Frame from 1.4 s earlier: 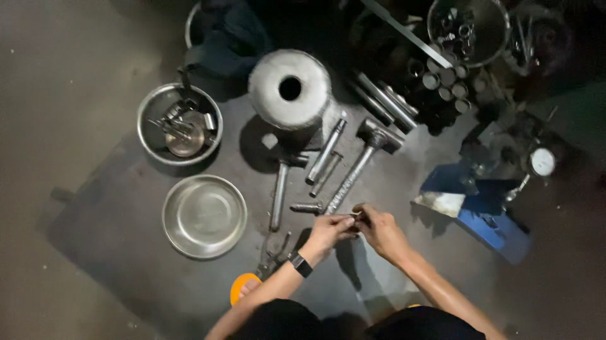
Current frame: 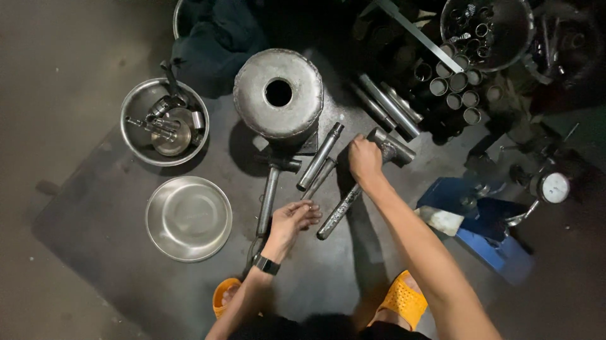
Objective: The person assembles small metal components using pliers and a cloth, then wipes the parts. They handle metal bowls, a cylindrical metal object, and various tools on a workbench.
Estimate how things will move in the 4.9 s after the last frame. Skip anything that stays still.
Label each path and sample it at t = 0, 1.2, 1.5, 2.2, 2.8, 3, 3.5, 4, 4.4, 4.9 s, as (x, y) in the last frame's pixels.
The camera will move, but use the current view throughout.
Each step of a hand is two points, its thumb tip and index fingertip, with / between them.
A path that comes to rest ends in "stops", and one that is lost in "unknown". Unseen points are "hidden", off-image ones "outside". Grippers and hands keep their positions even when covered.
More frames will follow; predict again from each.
short steel rod: (320, 178) (326, 179) (301, 254) (308, 238) stops
left hand: (305, 205)/(311, 202) (271, 182)/(277, 172) (271, 179)/(279, 172) (287, 181)/(303, 179) (294, 182)/(313, 182) (294, 182)/(312, 183) (298, 182)/(315, 184) (299, 181)/(315, 183) (297, 179)/(313, 178) (354, 207)/(361, 189)
right hand: (358, 148)/(360, 145) (330, 170)/(335, 175) (301, 258)/(314, 252) (326, 171)/(335, 164) (345, 162)/(343, 155) (335, 169)/(336, 163) (336, 174)/(336, 170) (338, 171)/(346, 163) (331, 178)/(331, 176) (347, 176)/(320, 174)

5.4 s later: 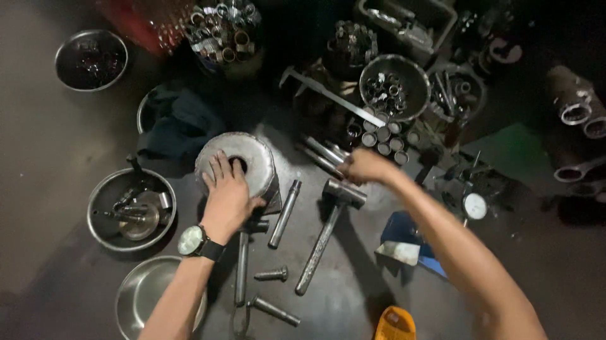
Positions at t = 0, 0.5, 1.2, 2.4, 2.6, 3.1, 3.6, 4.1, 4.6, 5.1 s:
short steel rod: (276, 312) (276, 312) (276, 312) (276, 312) (276, 312) (274, 278) (276, 254) stops
long steel shaft with stepped tip: (285, 213) (285, 213) (285, 213) (285, 213) (285, 213) (285, 213) (285, 213) (304, 165) (299, 205) (299, 205)
thick steel bolt: (272, 275) (272, 275) (272, 275) (271, 247) (273, 214) (287, 207) (286, 206) (283, 243) stops
left hand: (261, 200)/(235, 159) (261, 200)/(238, 161) (260, 194)/(241, 157) (265, 181)/(249, 157) (260, 175)/(248, 156) (268, 183)/(254, 156) (269, 185)/(251, 152) (267, 188)/(247, 154) (269, 190)/(249, 158) (274, 187)/(255, 155)
right hand: (339, 167)/(348, 174) (358, 120)/(355, 119) (355, 122)/(351, 116) (288, 249)/(286, 242) (288, 224)/(293, 213) (287, 284)/(291, 276) (291, 212)/(296, 205) (298, 187)/(313, 181) (362, 133)/(360, 126) (401, 116)/(404, 107)

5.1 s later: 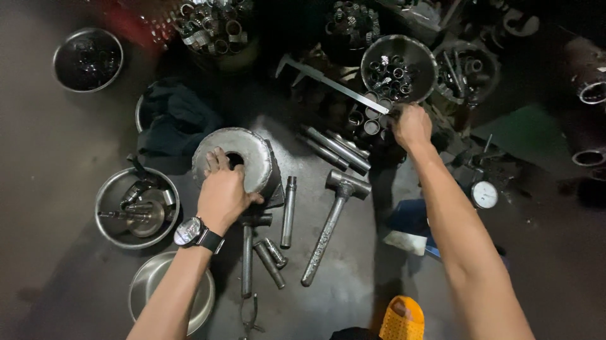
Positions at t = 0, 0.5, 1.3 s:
left hand: (260, 201)/(239, 169) (260, 203)/(238, 167) (262, 195)/(264, 187)
right hand: (393, 118)/(396, 109) (366, 110)/(378, 109) (333, 255)/(326, 249)

